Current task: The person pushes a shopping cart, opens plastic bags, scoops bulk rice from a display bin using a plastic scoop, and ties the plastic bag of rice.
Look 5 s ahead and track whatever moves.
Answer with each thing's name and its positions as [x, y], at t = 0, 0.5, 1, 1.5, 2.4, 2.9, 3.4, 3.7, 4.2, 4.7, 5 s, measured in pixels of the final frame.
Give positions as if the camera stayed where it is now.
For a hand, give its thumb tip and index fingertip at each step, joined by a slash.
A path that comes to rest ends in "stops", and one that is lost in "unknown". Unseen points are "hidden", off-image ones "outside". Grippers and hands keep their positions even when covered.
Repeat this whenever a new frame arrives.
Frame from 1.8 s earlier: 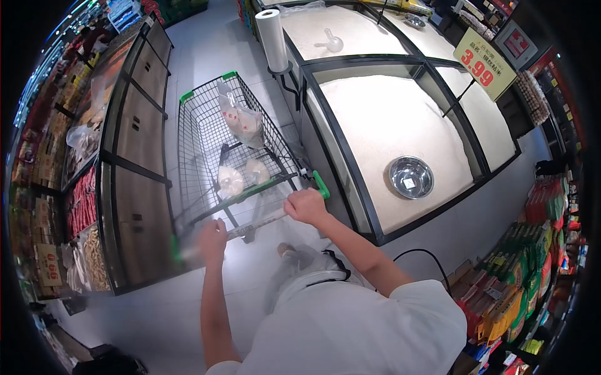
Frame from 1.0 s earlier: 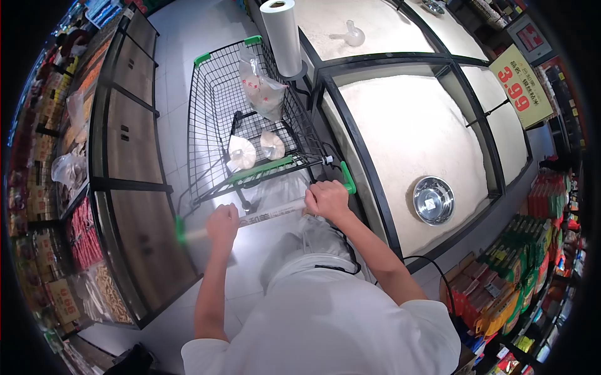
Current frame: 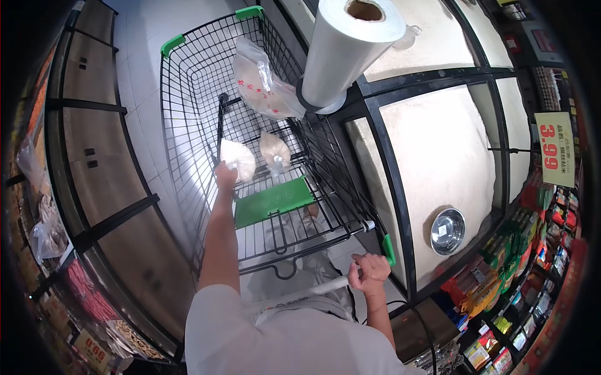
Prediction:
left hand: [234, 169]/[224, 161] [238, 172]/[231, 163] [276, 175]/[275, 153] [277, 163]/[274, 155] [245, 176]/[240, 169] [248, 179]/[243, 171] [250, 180]/[246, 172] [251, 180]/[248, 173] [251, 180]/[249, 173] [267, 173]/[261, 158] [280, 162]/[276, 152]

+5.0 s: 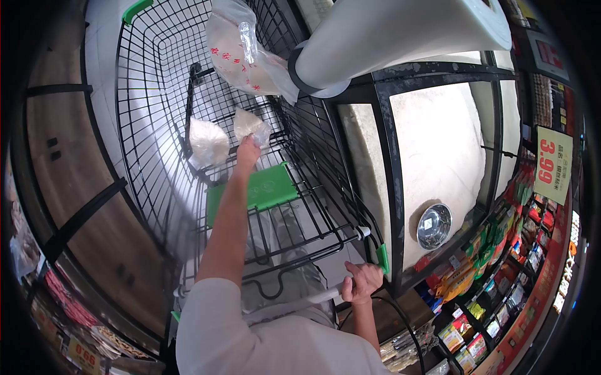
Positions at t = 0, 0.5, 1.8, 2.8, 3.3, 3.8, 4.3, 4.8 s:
wire shopping cart with green trim: [233, 142] [233, 162] [329, 215] stops
small clear bag of beige rice: [251, 128] [264, 139] [426, 260] [425, 257] [426, 259] [431, 260] [429, 256] [433, 264]
left hand: [258, 145]/[253, 133] [261, 138]/[261, 134] [444, 263]/[449, 258] [443, 256]/[443, 251] [441, 257]/[445, 251] [446, 260]/[450, 255] [442, 254]/[445, 251] [449, 261]/[452, 257]
right hand: [348, 276]/[349, 265] [347, 278]/[349, 269] [442, 263]/[442, 259] [443, 264]/[445, 262] [443, 270]/[446, 269] [448, 270]/[448, 267] [446, 267]/[446, 264] [454, 273]/[451, 271]

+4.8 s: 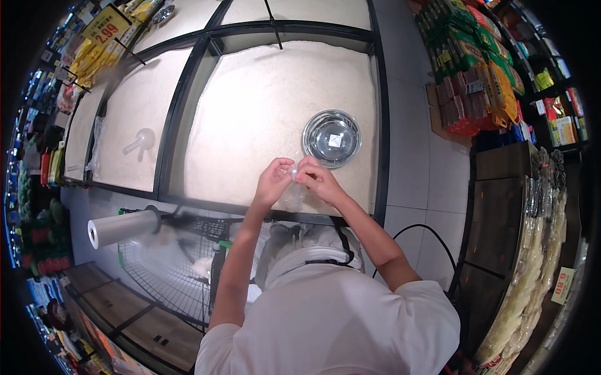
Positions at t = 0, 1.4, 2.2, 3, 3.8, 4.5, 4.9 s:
small clear bag of beige rice: [297, 192] [302, 187] [290, 170] [277, 159] [255, 146] stops
left hand: [292, 174]/[293, 165] [289, 172]/[295, 171] [288, 166]/[293, 163] [261, 153]/[279, 151] [223, 157]/[224, 152] [215, 150]/[210, 143] [219, 142]/[199, 122]
right hand: [296, 178]/[296, 180] [298, 169]/[300, 174] [311, 82]/[302, 87] [277, 136]/[273, 134] [268, 112]/[268, 115] [272, 104]/[275, 107] [262, 106]/[265, 109]

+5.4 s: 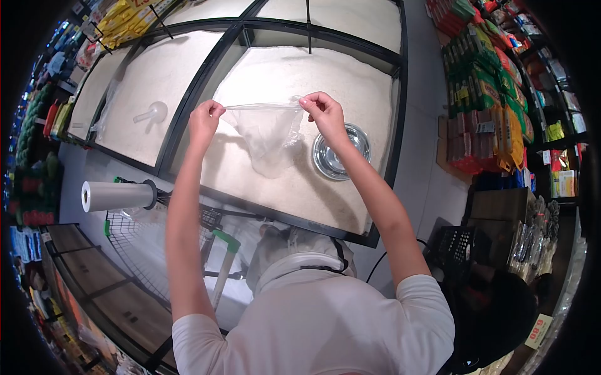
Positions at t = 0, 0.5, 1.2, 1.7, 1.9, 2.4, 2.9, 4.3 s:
wire shopping cart with green trim: [169, 248] [169, 248] [169, 248] [169, 248] [169, 248] [169, 248] [169, 248] [134, 247]
small clear bag of beige rice: [268, 139] [263, 107] [273, 130] [257, 136] [217, 131] [195, 133] stops
left hand: [222, 109]/[219, 108] [210, 91]/[208, 89] [269, 168]/[274, 155] [231, 176]/[232, 170] [201, 167]/[202, 160] [203, 175]/[198, 167] [180, 286]/[172, 283] [153, 309]/[144, 305]
right hand: [300, 101]/[302, 104] [327, 85]/[324, 89] [294, 137]/[287, 144] [260, 146]/[257, 143] [253, 171]/[254, 161] [246, 198]/[238, 182] [204, 370]/outside [163, 274]/[170, 275]

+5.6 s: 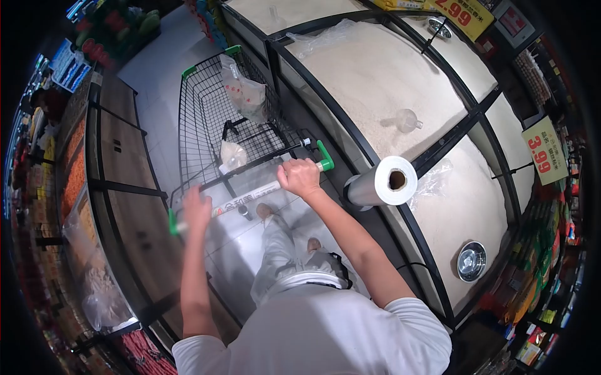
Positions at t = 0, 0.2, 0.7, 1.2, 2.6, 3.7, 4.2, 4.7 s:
wire shopping cart with green trim: [235, 127] [222, 112] [199, 84] [188, 62] [179, 24] [185, 21] stops
small clear bag of white rice: [233, 156] [233, 156] [233, 156] [233, 156] [186, 63] [185, 65] [177, 24] outside
left hand: [206, 199]/[198, 185] [199, 178]/[191, 166] [185, 127]/[177, 121] [166, 94]/[162, 90] [180, 52]/[180, 53] [182, 50]/[182, 53] [173, 17]/[172, 19] outside
right hand: [281, 169]/[288, 173] [269, 143]/[276, 147] [241, 86]/[249, 91] [212, 56]/[219, 60] [187, 19]/[188, 20] [185, 18]/[186, 17] outside outside

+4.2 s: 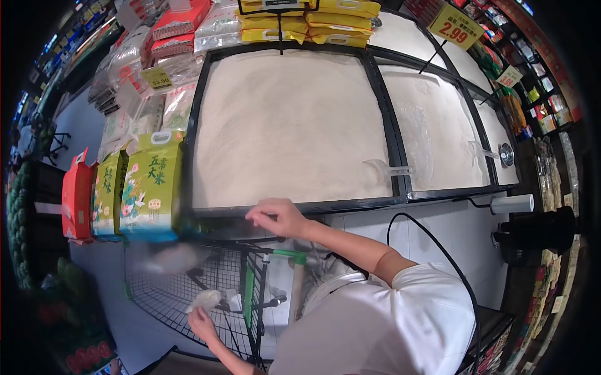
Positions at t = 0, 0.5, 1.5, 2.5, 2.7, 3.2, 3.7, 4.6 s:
small clear bag of white rice: [205, 301] [309, 173] [332, 162] [332, 163] [329, 165] [333, 166] stops
left hand: [200, 308]/[198, 309] [245, 207]/[237, 196] [327, 137]/[324, 132] [340, 133]/[337, 127] [336, 133]/[335, 129] [336, 132]/[336, 131] [338, 132]/[338, 128] [340, 127]/[340, 125]
right hand: [255, 216]/[251, 218] [291, 172]/[269, 161] [341, 140]/[339, 132] [353, 135]/[353, 129] [351, 137]/[348, 132] [352, 139]/[350, 129] stops

